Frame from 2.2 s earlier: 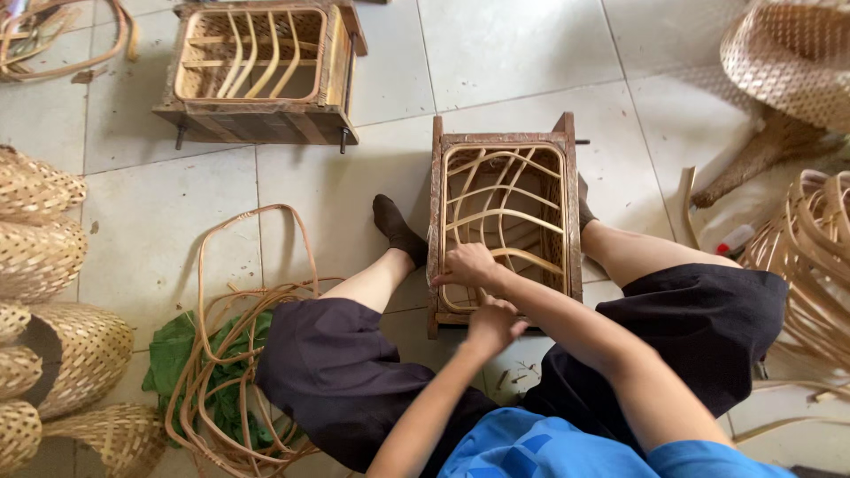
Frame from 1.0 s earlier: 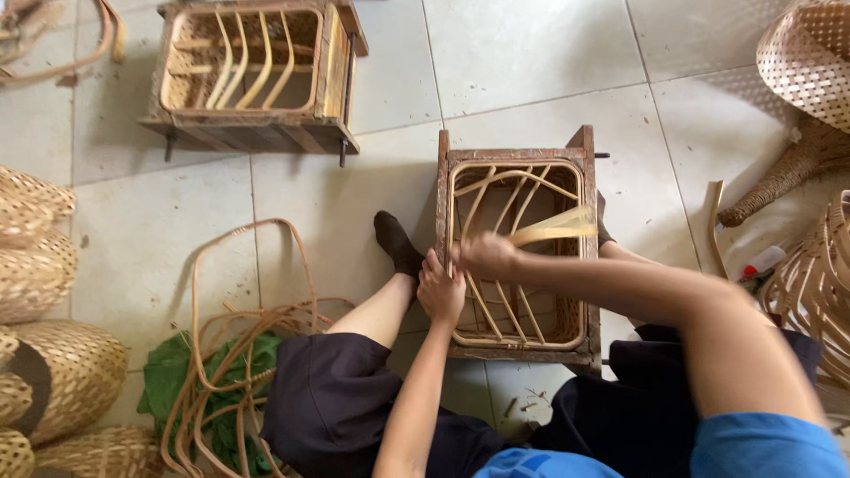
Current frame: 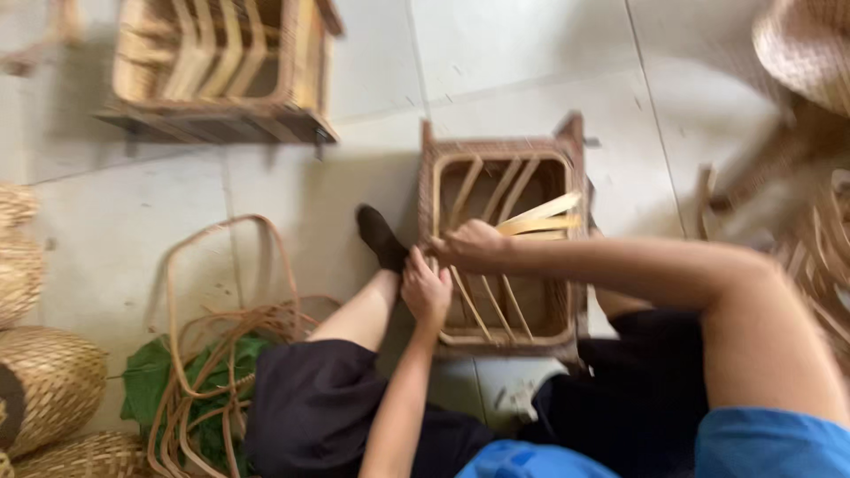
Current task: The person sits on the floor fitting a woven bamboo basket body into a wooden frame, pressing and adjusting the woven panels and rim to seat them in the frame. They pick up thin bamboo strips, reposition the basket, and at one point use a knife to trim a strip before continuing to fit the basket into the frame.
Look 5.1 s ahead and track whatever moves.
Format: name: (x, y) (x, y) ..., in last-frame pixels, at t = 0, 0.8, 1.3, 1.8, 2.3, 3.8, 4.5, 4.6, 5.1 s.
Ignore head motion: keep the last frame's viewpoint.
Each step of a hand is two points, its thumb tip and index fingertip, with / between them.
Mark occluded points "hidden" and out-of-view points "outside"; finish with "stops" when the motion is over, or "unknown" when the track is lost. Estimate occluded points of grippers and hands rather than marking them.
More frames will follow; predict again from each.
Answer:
large bunch of bent bamboo strips: (529, 222) (548, 233) (511, 234) (504, 223) (493, 239) (477, 37) outside stops
left hand: (441, 264)/(415, 247) (439, 268)/(414, 252) (441, 264)/(415, 254) (440, 262)/(417, 257) (444, 265)/(418, 255) (457, 224)/(425, 185) (454, 227)/(420, 194) (451, 247)/(415, 218) (437, 264)/(410, 247)
right hand: (458, 245)/(443, 236) (530, 175)/(526, 189) (504, 176)/(501, 184) (486, 189)/(483, 192) (453, 187)/(452, 189) (500, 70)/(506, 61) (502, 217)/(507, 206) (502, 230)/(507, 228) (493, 230)/(485, 251)

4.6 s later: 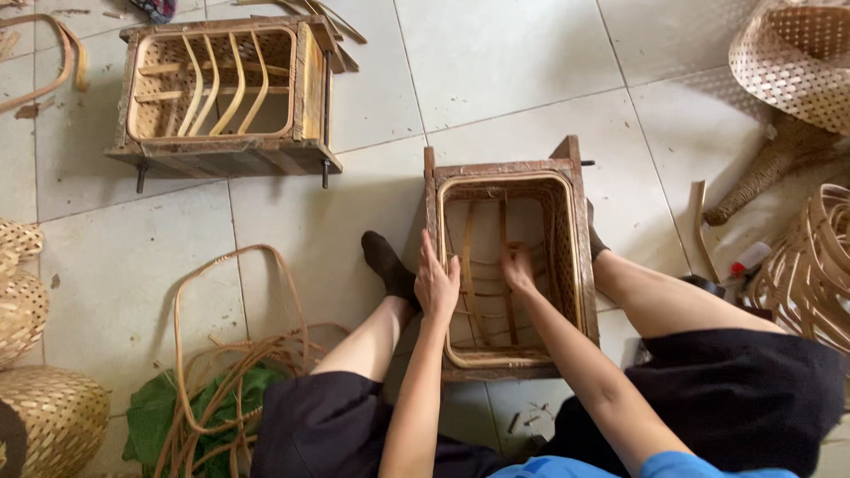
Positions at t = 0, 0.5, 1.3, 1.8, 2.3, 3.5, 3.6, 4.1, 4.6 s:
wooden frame with woven basket body: (510, 270) (505, 265) (505, 263) (501, 264) (490, 267) (486, 267) stops
pair of long bamboo strips: (489, 272) (498, 268) (490, 210) (556, 232) (627, 255) stops
left hand: (455, 257)/(421, 231) (443, 274)/(417, 259) (447, 274)/(419, 259) (443, 276)/(416, 262) (439, 282)/(412, 269) (436, 284)/(407, 269) (438, 288)/(407, 269) (434, 299)/(407, 277) (435, 297)/(409, 275)
right hand: (502, 241)/(507, 240) (494, 241)/(487, 262) (503, 247)/(496, 258) (607, 208)/(610, 201) (474, 336)/(476, 335) (476, 285)/(473, 274) (475, 284)/(473, 273) (476, 284)/(472, 275) (467, 290)/(466, 287)

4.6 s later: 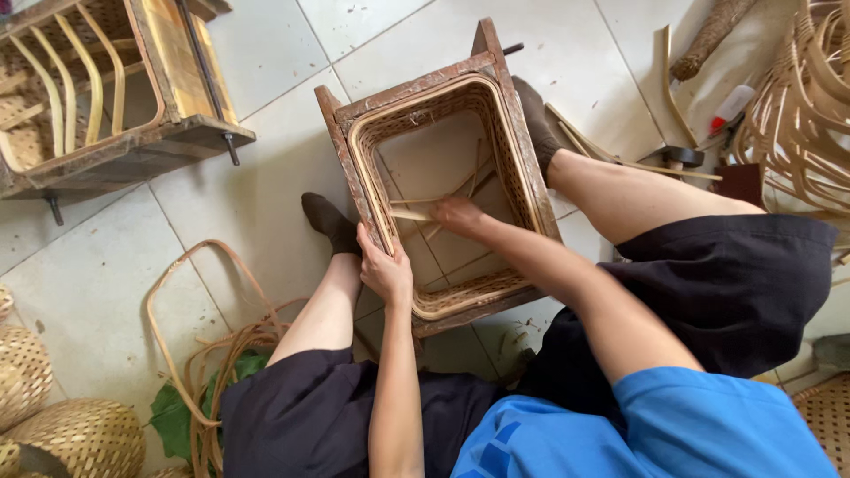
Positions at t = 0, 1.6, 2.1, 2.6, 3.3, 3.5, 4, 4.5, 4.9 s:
wooden frame with woven basket body: (441, 197) (435, 189) (435, 189) (435, 189) (435, 189) (444, 179) (439, 218) (435, 200) (415, 205)
small bunch of short bamboo strips: (445, 208) (445, 188) (590, 103) (629, 151) stops
thin rectangular bamboo hoop: hidden hidden hidden hidden hidden (477, 180) (471, 178) (602, 91) (586, 97)
left hand: (392, 238)/(357, 223) (379, 219)/(328, 204) unknown
right hand: (431, 218)/(431, 214) (456, 235)/(455, 225) (485, 144)/(480, 139) (498, 151)/(488, 147) (532, 198)/(535, 184) (551, 229)/(553, 216) (522, 239)/(505, 235) (613, 168)/(615, 160) (592, 251)/(614, 229)

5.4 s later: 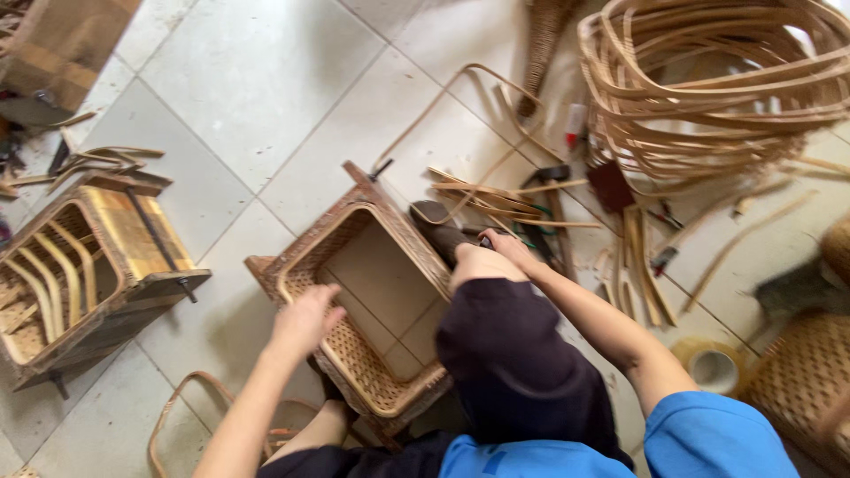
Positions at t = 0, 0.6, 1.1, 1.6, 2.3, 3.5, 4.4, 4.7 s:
wooden frame with woven basket body: (365, 305) (385, 310) (382, 291) (383, 310) (388, 311) (402, 294) (314, 200) (316, 203)
thin rectangular bamboo hoop: (462, 143) (446, 141) (484, 86) stops
dark metal socket wrench: (486, 240) (474, 207) (494, 144) (421, 154) (420, 169) (447, 193) (454, 179) (466, 225)
left hand: (343, 314)/(337, 289) (281, 262)/(284, 268) (282, 258)/(289, 263) (285, 274)/(292, 276) (290, 275)/(301, 278) (357, 339)/(338, 323) (328, 316)/(324, 312) (326, 324)/(323, 333)
right hand: (481, 250)/(477, 230) (462, 217)/(469, 200) (481, 152)/(488, 140) (408, 164)/(412, 162) (393, 179)/(391, 178) (433, 212)/(431, 191) (448, 193)/(452, 178) (472, 241)/(464, 224)

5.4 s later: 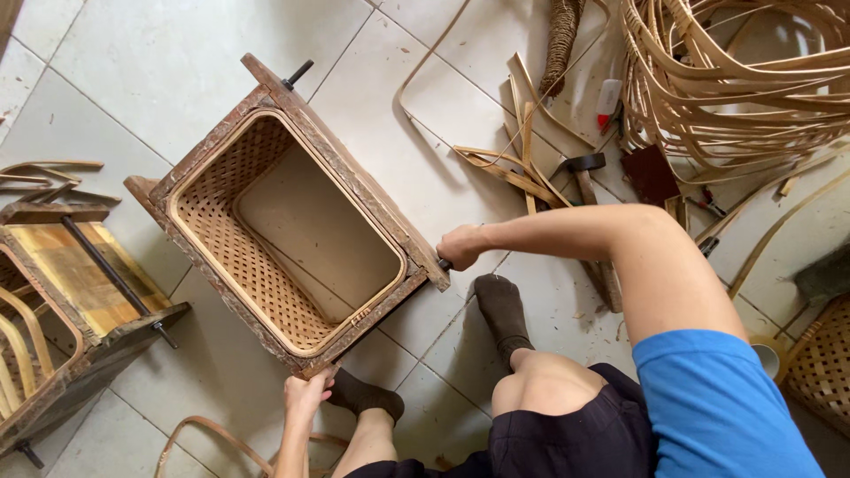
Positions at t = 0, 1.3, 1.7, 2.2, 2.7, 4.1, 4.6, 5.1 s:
wooden frame with woven basket body: (288, 228) (294, 221) (300, 215) (309, 191) (313, 187) (289, 224) stops
dark metal socket wrench: (449, 260) (468, 243) (450, 244) (472, 216) (477, 209) (474, 239) (463, 252) (460, 256)
left hand: (327, 368)/(326, 365) (330, 363)/(334, 366) (332, 350)/(333, 360) (339, 327)/(334, 334) (338, 325)/(329, 334) (326, 361)/(314, 373) stops
right hand: (459, 267)/(462, 262) (454, 258)/(453, 255) (457, 261)/(453, 252) (463, 257)/(446, 229) (458, 245)/(438, 226) (454, 271)/(429, 245) (440, 245)/(427, 236) (442, 257)/(431, 241)

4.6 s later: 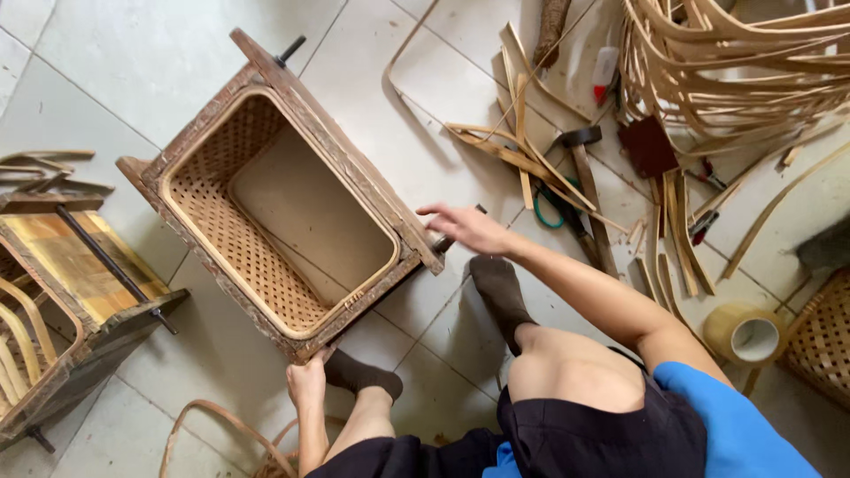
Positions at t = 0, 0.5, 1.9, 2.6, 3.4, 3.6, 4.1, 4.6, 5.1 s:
wooden frame with woven basket body: (282, 212) (283, 211) (283, 210) (285, 209) (296, 199) (292, 196) (283, 187) (295, 178) (338, 231)
dark metal socket wrench: (458, 231) (455, 235) (461, 229) (462, 230) (425, 271) (433, 281) (413, 266) (447, 238) (479, 179)
left hand: (323, 346)/(312, 353) (321, 345)/(312, 352) (322, 345)/(311, 351) (323, 345)/(310, 359) (335, 338)/(323, 340) (336, 334)/(323, 339) (368, 304)/(330, 264) (379, 275)/(357, 257) (410, 324)/(394, 309)
right hand: (435, 224)/(422, 215) (437, 236)/(425, 220) (437, 233)/(425, 213) (456, 232)/(435, 218) (422, 312)/(396, 323) (427, 328)/(399, 338) (422, 295)/(397, 305) (446, 276)/(412, 282) (482, 196)/(465, 177)

